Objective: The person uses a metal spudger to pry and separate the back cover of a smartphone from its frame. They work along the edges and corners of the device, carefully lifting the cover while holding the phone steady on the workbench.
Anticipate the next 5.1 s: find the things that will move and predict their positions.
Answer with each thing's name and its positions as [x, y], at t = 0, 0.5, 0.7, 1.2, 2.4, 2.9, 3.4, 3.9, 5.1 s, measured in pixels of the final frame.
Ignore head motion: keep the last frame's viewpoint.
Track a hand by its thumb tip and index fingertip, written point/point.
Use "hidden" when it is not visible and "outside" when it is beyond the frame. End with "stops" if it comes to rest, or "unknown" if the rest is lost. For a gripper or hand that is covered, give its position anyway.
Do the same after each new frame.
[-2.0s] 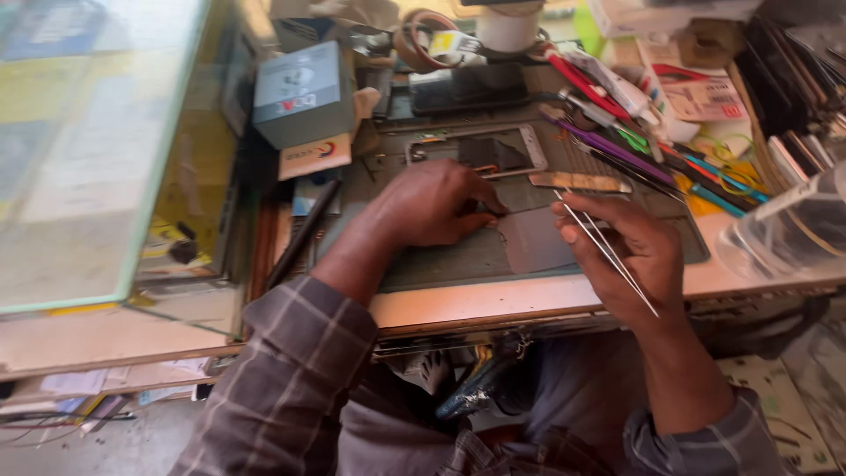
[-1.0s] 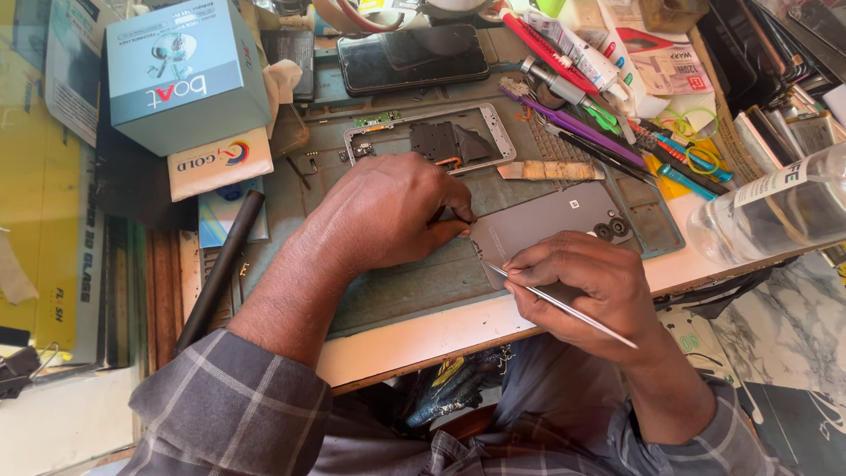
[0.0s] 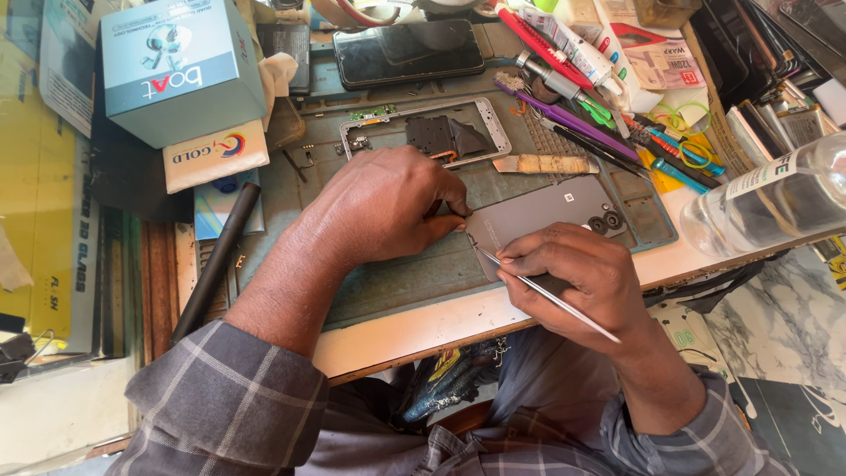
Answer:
metal tweezers: [550, 296] [553, 302] [559, 303] [560, 303] [560, 301] [563, 302] [582, 293] [600, 292] [564, 300]
left hand: [449, 228]/[456, 211] [458, 231]/[465, 217] [459, 234]/[466, 220] [459, 235]/[466, 221] [457, 238]/[464, 220] [479, 256]/[490, 243] [485, 261]/[489, 240] [481, 240]/[475, 241] [456, 221]/[455, 206]
right hand: [505, 278]/[514, 266] [511, 285]/[521, 275] [512, 286]/[522, 273] [514, 285]/[525, 271] [513, 278]/[523, 267] [511, 290]/[521, 267] [532, 290]/[544, 265] [545, 284]/[560, 269] [515, 282]/[520, 266]

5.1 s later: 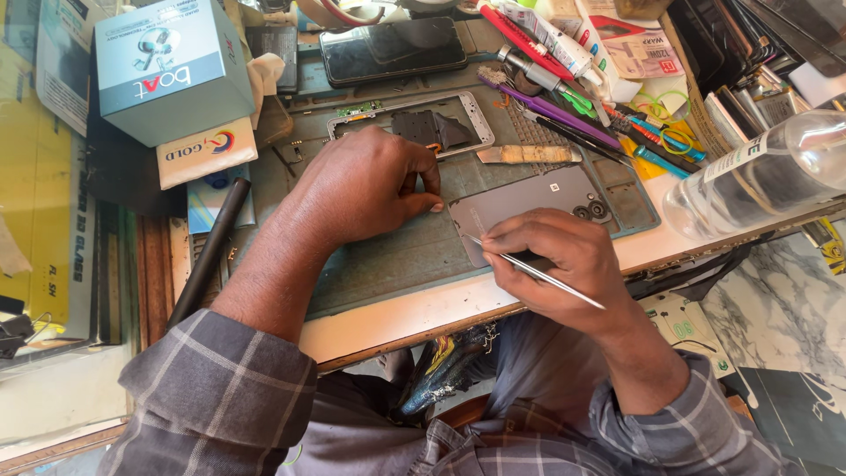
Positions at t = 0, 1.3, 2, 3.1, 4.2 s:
metal tweezers: [535, 272] [533, 274] [530, 274] [536, 281] [522, 292]
right hand: [489, 259]/[493, 243] [489, 263]/[492, 247] [487, 260]/[491, 247] [488, 267]/[492, 255] [476, 289]/[486, 278]

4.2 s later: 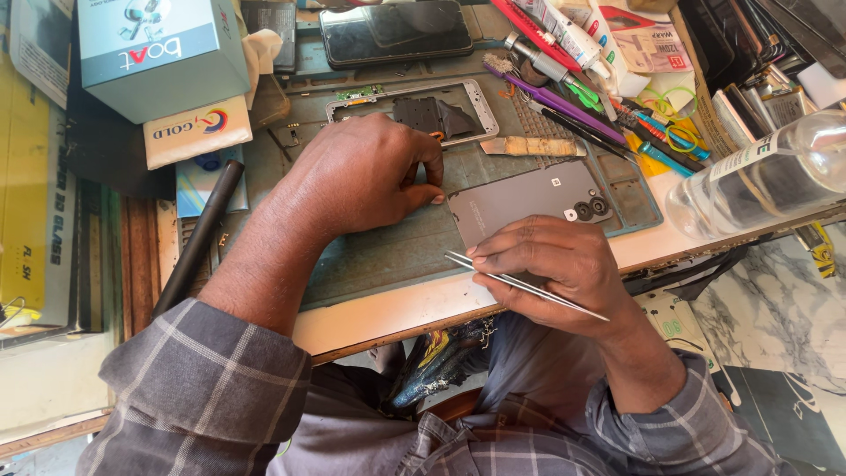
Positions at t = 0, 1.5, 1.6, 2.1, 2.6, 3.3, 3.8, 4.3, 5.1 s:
metal tweezers: [527, 286] [557, 304] [559, 300] [600, 300] [603, 286] [634, 273] [621, 240] [608, 233] [547, 261]
left hand: [429, 199]/[428, 183] [429, 199]/[423, 181] [429, 198]/[423, 180] [430, 198]/[423, 181] [459, 214]/[455, 196] [494, 308]/[465, 305] [500, 311]/[507, 312] [472, 200]/[465, 188] [432, 210]/[450, 188]
right hand: [479, 282]/[490, 270] [500, 310]/[515, 297] [503, 310]/[518, 294] [535, 316]/[551, 298] [531, 299]/[556, 286] [568, 292]/[577, 273] [576, 242]/[583, 228] [562, 231]/[568, 211] [494, 252]/[498, 228]

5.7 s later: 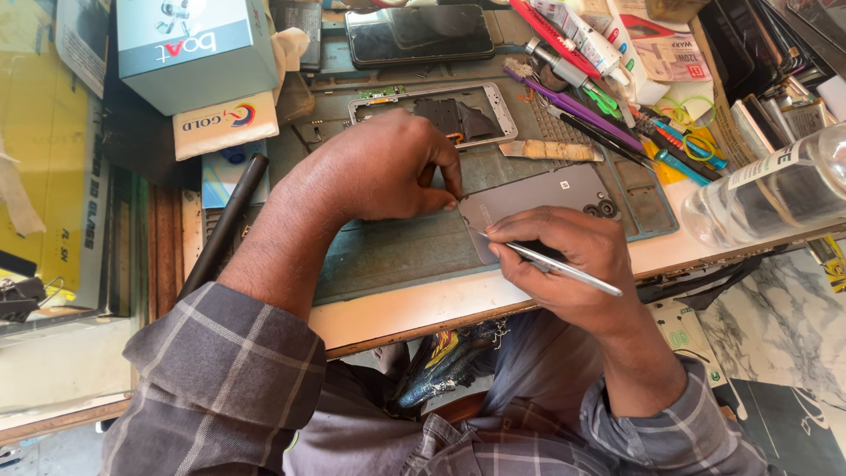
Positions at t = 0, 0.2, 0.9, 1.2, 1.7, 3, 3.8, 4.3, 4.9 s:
metal tweezers: [551, 263] [548, 266] [536, 266] [535, 263] [537, 262] [537, 251] [550, 252] [548, 251] [620, 211]
left hand: [441, 205]/[449, 192] [438, 195]/[447, 183] [444, 202]/[401, 172] [440, 194]/[398, 166] [425, 178]/[393, 159] [423, 178]/[396, 164] [455, 221]/[463, 209] [438, 183]/[437, 180] [492, 322]/[472, 316]
right hand: [495, 251]/[499, 233] [493, 251]/[500, 237] [488, 248]/[498, 237] [486, 248]/[492, 234] [487, 246]/[497, 235] [487, 238]/[493, 220] [493, 238]/[497, 222] [491, 238]/[497, 221] [579, 189]/[582, 176]

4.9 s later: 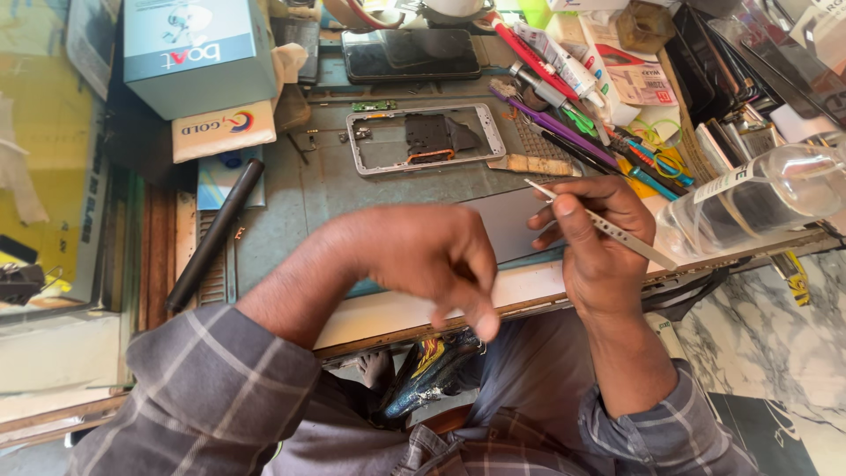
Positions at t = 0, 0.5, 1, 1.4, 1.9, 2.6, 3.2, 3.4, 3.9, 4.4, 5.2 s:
metal tweezers: [601, 223] [686, 240] [699, 230] [697, 236] [638, 218] [556, 184] [601, 217] [569, 243] [585, 235] [613, 214] [614, 213]
grey smartphone back cover: [518, 222] [531, 218] [537, 217] [543, 214] [542, 147] [471, 227] [463, 228] [461, 227] [499, 214] [497, 219] [420, 230]
left hand: [482, 326]/[462, 322] [493, 239]/[461, 194] [506, 224]/[478, 187] [516, 203]/[490, 180] [507, 183]/[507, 105] [458, 69]/[410, 94] [455, 261]/[458, 197] [464, 213]/[462, 182] [422, 190]/[435, 170] [437, 197]/[433, 183] [438, 234]/[461, 199]
right hand: [564, 203]/[567, 190] [711, 231]/[687, 204] [751, 237]/[702, 190] [750, 252]/[691, 197] [586, 205]/[609, 183] [503, 186]/[508, 177] [558, 204]/[558, 175] [527, 247]/[523, 225] [535, 211]/[549, 204] [575, 182]/[574, 176] [623, 200]/[605, 133]

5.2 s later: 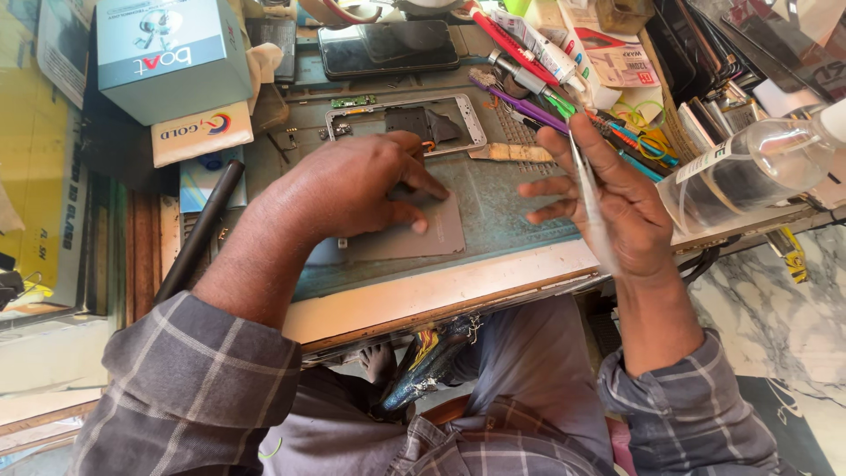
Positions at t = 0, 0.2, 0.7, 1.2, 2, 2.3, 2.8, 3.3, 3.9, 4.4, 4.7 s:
metal tweezers: [591, 201] [565, 186] [508, 230] [503, 231] [497, 234] [500, 233] [499, 235] [498, 235] [497, 234] [496, 235] [494, 240]
left hand: [418, 231]/[440, 196] [428, 217]/[450, 194] [416, 229]/[382, 206] [410, 241]/[377, 214] stops
right hand: [598, 187]/[577, 121] [604, 165]/[568, 122] [505, 236]/[484, 230] [504, 239]/[484, 235] [501, 240]/[481, 238] [502, 239]/[484, 234] [499, 241]/[484, 236] [501, 242]/[483, 237] [502, 239]/[482, 235] [501, 238]/[482, 235] [501, 243]/[478, 245]

